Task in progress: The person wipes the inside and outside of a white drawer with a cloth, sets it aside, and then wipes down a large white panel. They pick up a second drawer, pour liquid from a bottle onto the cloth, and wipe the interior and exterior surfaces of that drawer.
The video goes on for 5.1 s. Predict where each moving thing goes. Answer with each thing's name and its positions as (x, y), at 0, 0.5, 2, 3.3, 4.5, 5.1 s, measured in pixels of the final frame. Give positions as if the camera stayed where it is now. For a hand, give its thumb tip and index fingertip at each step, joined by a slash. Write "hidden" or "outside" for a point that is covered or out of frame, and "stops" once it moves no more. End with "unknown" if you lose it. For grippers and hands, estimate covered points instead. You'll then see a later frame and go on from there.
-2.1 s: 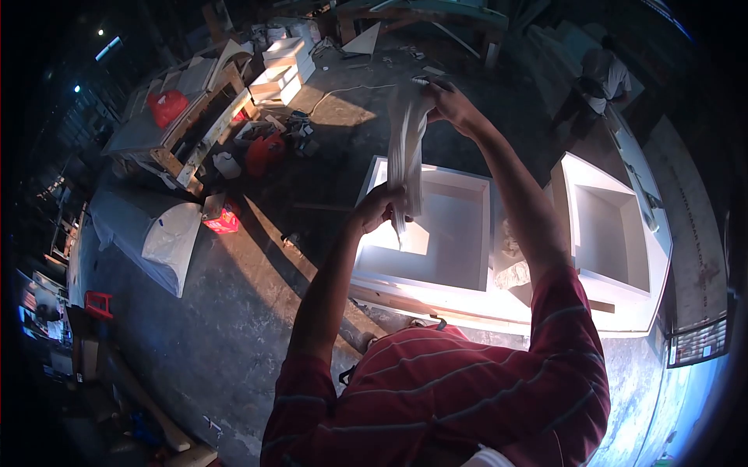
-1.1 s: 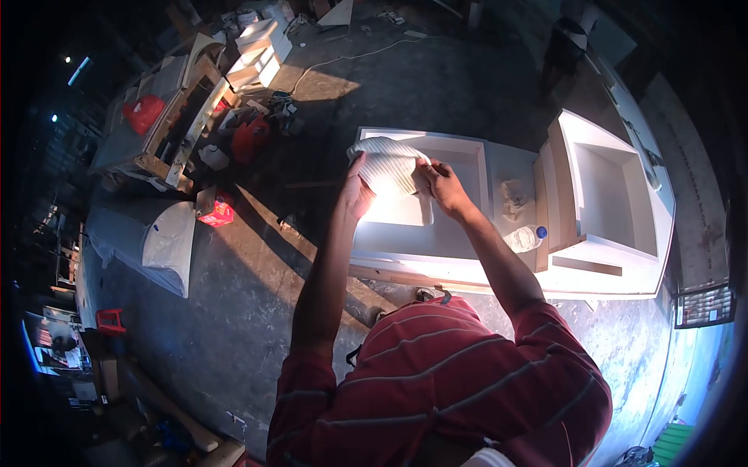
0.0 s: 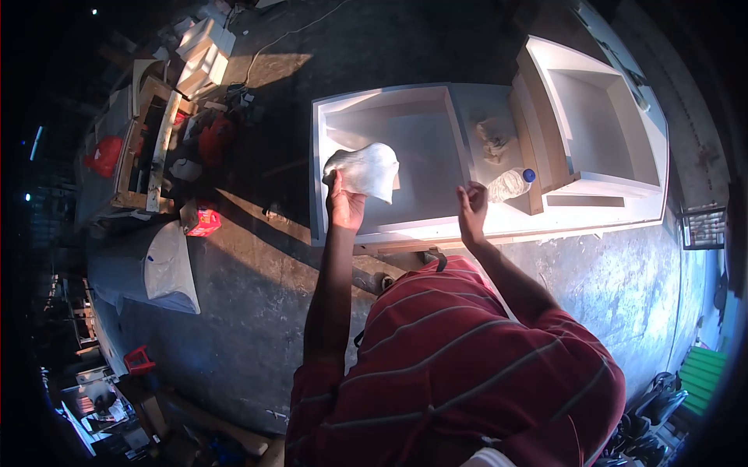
white ribbed cloth: (365, 170) (379, 180) (368, 163) (358, 171) (360, 160) (362, 169)
clear plastic bottle with blue cap: (508, 186) (511, 181) (417, 184) (416, 194) (425, 196) (419, 188)
left hand: (334, 167)/(349, 160) (351, 171)/(361, 162) (347, 163)/(357, 156) (338, 167)/(349, 159) (330, 161)/(350, 148) (343, 165)/(356, 156)
right hand: (457, 185)/(466, 181) (500, 181)/(519, 174) (405, 187)/(410, 162) (399, 192)/(409, 166) (406, 192)/(415, 170) (397, 181)/(406, 164)

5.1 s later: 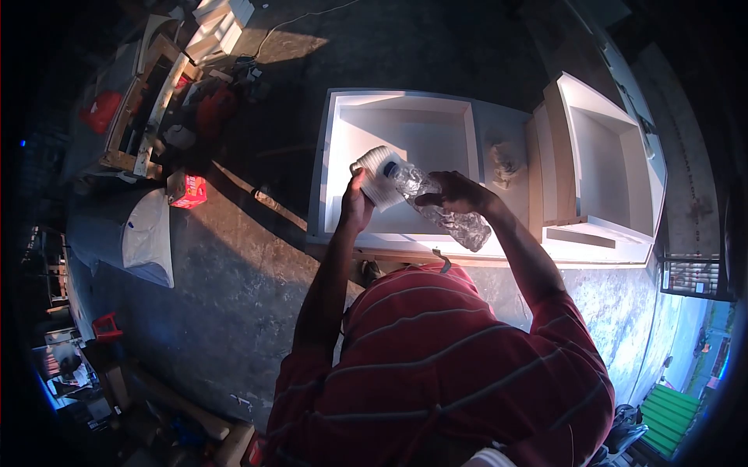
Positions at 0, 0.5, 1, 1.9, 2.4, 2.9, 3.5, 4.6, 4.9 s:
white ribbed cloth: (378, 174) (372, 175) (383, 181) (382, 159) (376, 158) (373, 172) (385, 175) (428, 182) (397, 174)
clear plastic bottle with blue cap: (438, 207) (434, 204) (434, 205) (425, 210) (433, 220) (493, 204) (527, 212) stops
left hand: (359, 166)/(373, 158) (356, 166)/(367, 159) (370, 171)/(380, 165) (352, 158)/(374, 148) (341, 156)/(361, 141) (339, 168)/(355, 152) (354, 168)/(370, 155) (336, 178)/(323, 161) (332, 194)/(322, 188)
right hand: (417, 195)/(426, 177) (413, 191)/(422, 179) (409, 192)/(425, 187) (405, 204)/(416, 194) (415, 209)/(425, 197) (491, 202)/(499, 183) (521, 208)/(539, 208) (427, 199)/(423, 183) (397, 198)/(390, 184)

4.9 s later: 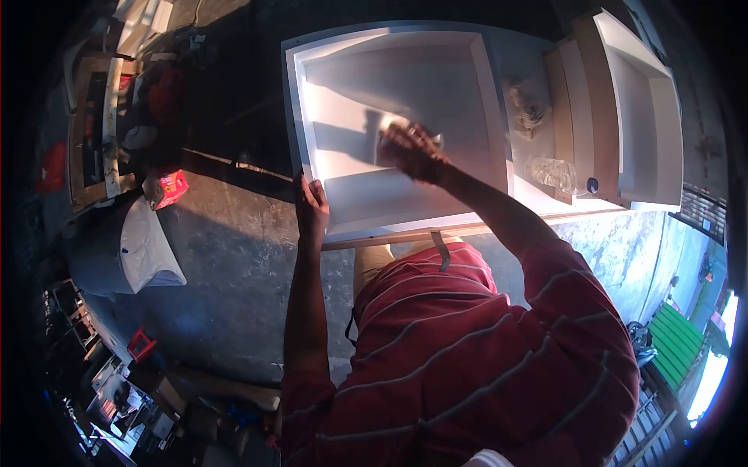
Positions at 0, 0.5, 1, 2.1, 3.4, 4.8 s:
white ribbed cloth: (395, 135) (374, 143) (390, 143) (396, 77) (339, 151) (337, 167)
right hand: (401, 165)/(389, 150) (373, 167)/(355, 154) (387, 170)/(371, 155) (389, 89)/(378, 75) (338, 175)/(322, 164) (342, 194)/(326, 181)

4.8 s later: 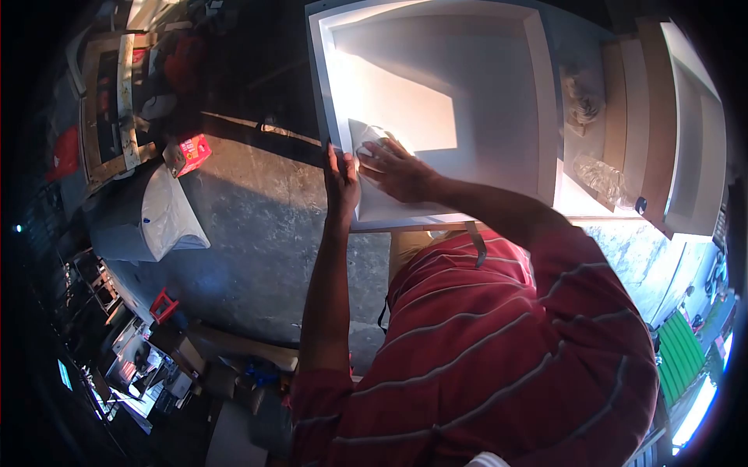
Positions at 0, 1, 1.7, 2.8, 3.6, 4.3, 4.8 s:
white ribbed cloth: (372, 145) (389, 177) (375, 151) (362, 80) (504, 37) (403, 88) (323, 10)
right hand: (377, 175)/(359, 160) (410, 197)/(393, 205) (388, 176)/(365, 169) (356, 98)/(345, 77) (482, 33)/(490, 18) (399, 98)/(387, 79) (334, 22)/(330, 10)

